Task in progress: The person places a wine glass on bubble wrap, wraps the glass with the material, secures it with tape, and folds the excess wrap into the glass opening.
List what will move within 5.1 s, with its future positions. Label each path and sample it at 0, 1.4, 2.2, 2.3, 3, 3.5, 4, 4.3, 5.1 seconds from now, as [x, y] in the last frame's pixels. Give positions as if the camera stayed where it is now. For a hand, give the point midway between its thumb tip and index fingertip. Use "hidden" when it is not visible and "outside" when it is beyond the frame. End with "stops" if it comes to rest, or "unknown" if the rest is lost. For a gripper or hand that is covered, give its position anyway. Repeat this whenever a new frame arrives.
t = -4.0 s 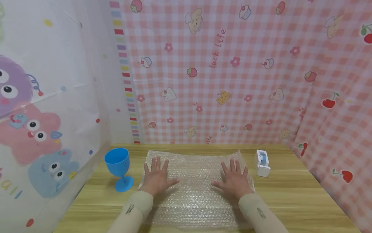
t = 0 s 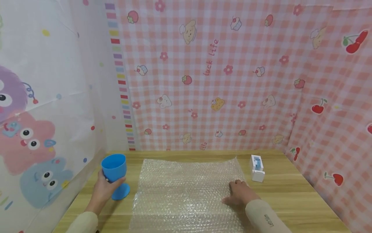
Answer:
blue plastic wine glass: [116, 173] [140, 176] [146, 189] [146, 189] [148, 191] [149, 191] [148, 191] [150, 191] [154, 190]
left hand: [117, 168] [141, 170] [148, 186] [148, 187] [143, 186] [142, 187] [142, 185] [146, 184] [150, 182]

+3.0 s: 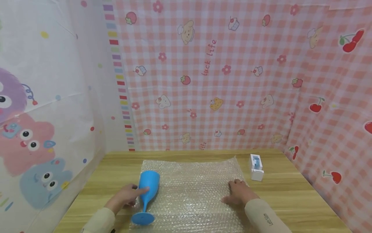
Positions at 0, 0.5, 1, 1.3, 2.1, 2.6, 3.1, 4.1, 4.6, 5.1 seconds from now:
blue plastic wine glass: [148, 191] [148, 191] [148, 191] [149, 191] [154, 190] [155, 190] [156, 190] [164, 190] [167, 191] [171, 190]
clear bubble wrap sheet: [189, 195] [189, 195] [189, 195] [190, 195] [193, 196] [193, 196] [194, 195] [199, 194] [200, 194] [202, 193]
left hand: [143, 186] [142, 188] [142, 185] [145, 184] [150, 182] [152, 182] [152, 181] [160, 179] [162, 178] unknown
right hand: [223, 189] [223, 189] [223, 189] [223, 189] [224, 192] [181, 178] [159, 181] [168, 181] [170, 179] [173, 179]

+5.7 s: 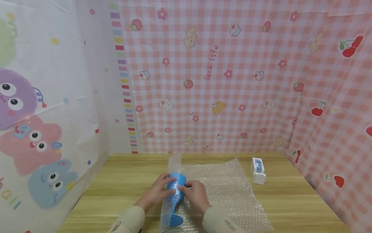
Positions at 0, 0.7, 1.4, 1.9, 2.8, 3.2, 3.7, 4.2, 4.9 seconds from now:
blue plastic wine glass: [176, 193] [178, 193] [181, 193] [182, 193] [183, 192] [185, 192] stops
left hand: [176, 182] [179, 182] [181, 180] [181, 182] [180, 179] [183, 180] [185, 181] [184, 182] [189, 184]
right hand: [180, 183] [181, 185] [183, 184] [186, 185] [189, 183] [190, 184] [192, 180] stops

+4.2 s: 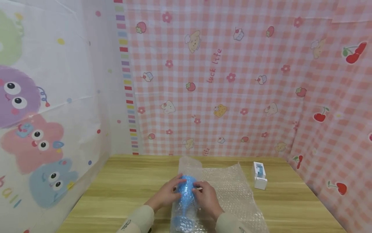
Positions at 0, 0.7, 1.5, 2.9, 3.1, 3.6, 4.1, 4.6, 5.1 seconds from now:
left hand: [184, 185] [189, 187] [185, 184] [181, 179] [178, 179] [178, 181] [180, 183] [183, 183] [186, 183]

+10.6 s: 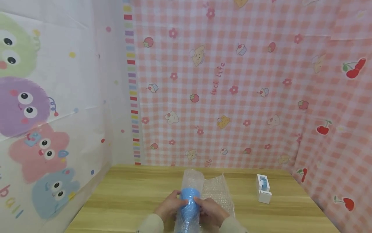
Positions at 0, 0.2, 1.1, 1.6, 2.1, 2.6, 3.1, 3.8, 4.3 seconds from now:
left hand: [184, 194] [184, 194] [187, 193] [188, 194] [194, 197] [195, 196] [192, 193] [197, 196] [194, 194]
right hand: [193, 199] [196, 198] [200, 197] [199, 196] [202, 197] [201, 197] [201, 198] [201, 200] [201, 196]

